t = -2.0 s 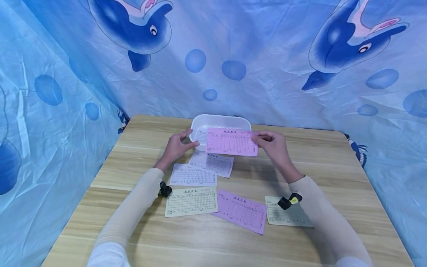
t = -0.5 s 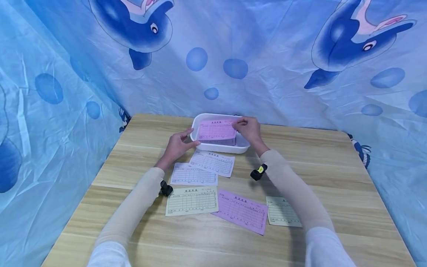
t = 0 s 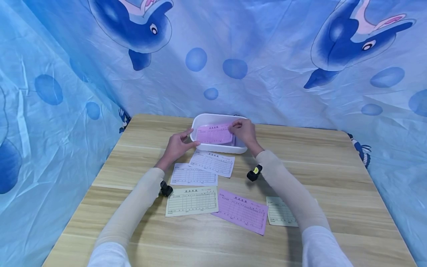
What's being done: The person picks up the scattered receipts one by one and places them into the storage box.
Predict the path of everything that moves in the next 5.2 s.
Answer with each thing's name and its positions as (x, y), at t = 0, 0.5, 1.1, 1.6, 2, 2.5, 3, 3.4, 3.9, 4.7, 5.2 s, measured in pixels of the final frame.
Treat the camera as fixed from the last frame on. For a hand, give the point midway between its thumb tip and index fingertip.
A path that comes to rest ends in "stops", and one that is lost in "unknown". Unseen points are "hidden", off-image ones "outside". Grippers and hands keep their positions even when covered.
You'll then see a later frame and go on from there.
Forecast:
pale yellow receipt: (282, 212) (282, 212) (282, 212) (282, 212) (282, 212) (282, 212) (282, 212) (282, 212) (282, 212) (294, 210) (295, 204)
right hand: (226, 128) (227, 127) (235, 121) (251, 129) (270, 143) (299, 163) (314, 182) (316, 192) (310, 198) (309, 204) (312, 200)

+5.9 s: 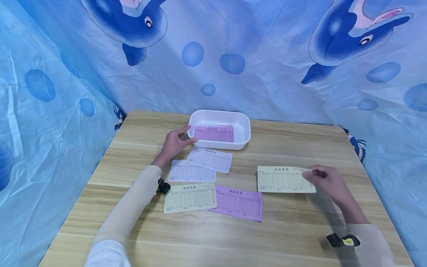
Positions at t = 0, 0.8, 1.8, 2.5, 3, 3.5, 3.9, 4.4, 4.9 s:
pale yellow receipt: (286, 179) (269, 146) (229, 119) (216, 123) (215, 126) (215, 130) (214, 134) stops
right hand: (303, 175) (288, 141) (245, 114) (230, 116) (225, 118) (224, 120) (232, 117) (243, 128) (253, 155)

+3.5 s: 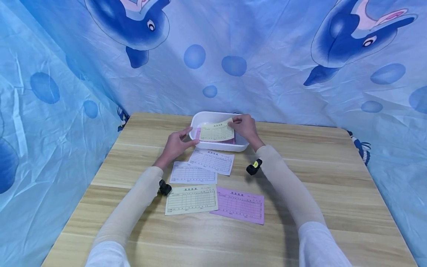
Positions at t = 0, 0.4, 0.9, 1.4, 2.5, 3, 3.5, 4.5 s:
pink receipt: (238, 205) (238, 205) (238, 205) (238, 205) (238, 205) (239, 205) (240, 205) (252, 190)
right hand: (226, 122) (233, 118) (245, 129) (254, 156) (259, 195) (256, 199) (256, 201) (268, 184)

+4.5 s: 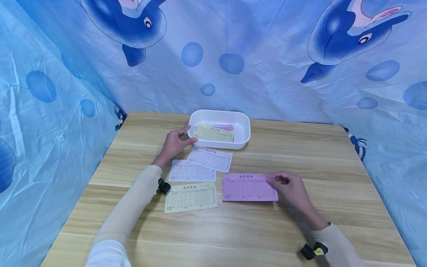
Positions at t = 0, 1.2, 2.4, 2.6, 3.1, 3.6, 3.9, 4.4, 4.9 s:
pink receipt: (250, 187) (240, 155) (222, 122) (219, 123) (214, 126) (214, 129) (217, 128) (214, 132) (214, 132)
right hand: (265, 182) (257, 147) (236, 116) (233, 116) (227, 119) (225, 120) (228, 117) (234, 110) (231, 125)

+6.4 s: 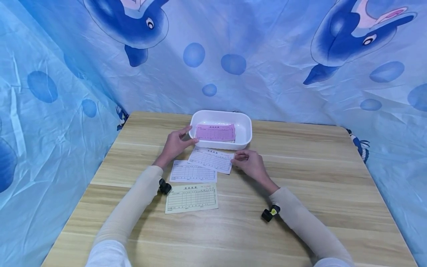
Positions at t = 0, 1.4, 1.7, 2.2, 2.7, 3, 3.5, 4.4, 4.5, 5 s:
white receipt: (211, 160) (212, 160) (213, 162) (215, 162) (219, 152) (222, 143) (224, 128) (219, 119) (217, 120) (213, 125)
right hand: (230, 159) (228, 160) (229, 160) (232, 159) (237, 148) (240, 137) (242, 121) (235, 115) (233, 116) (227, 119)

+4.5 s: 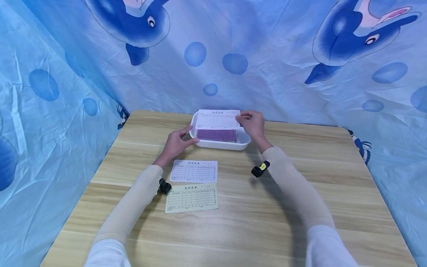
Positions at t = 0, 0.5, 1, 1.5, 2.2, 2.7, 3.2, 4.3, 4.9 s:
white receipt: (218, 119) (214, 124) (214, 129) (215, 133) stops
right hand: (234, 115) (228, 118) (227, 122) (230, 118) (227, 131) (219, 160) (212, 179) (208, 190) (214, 186)

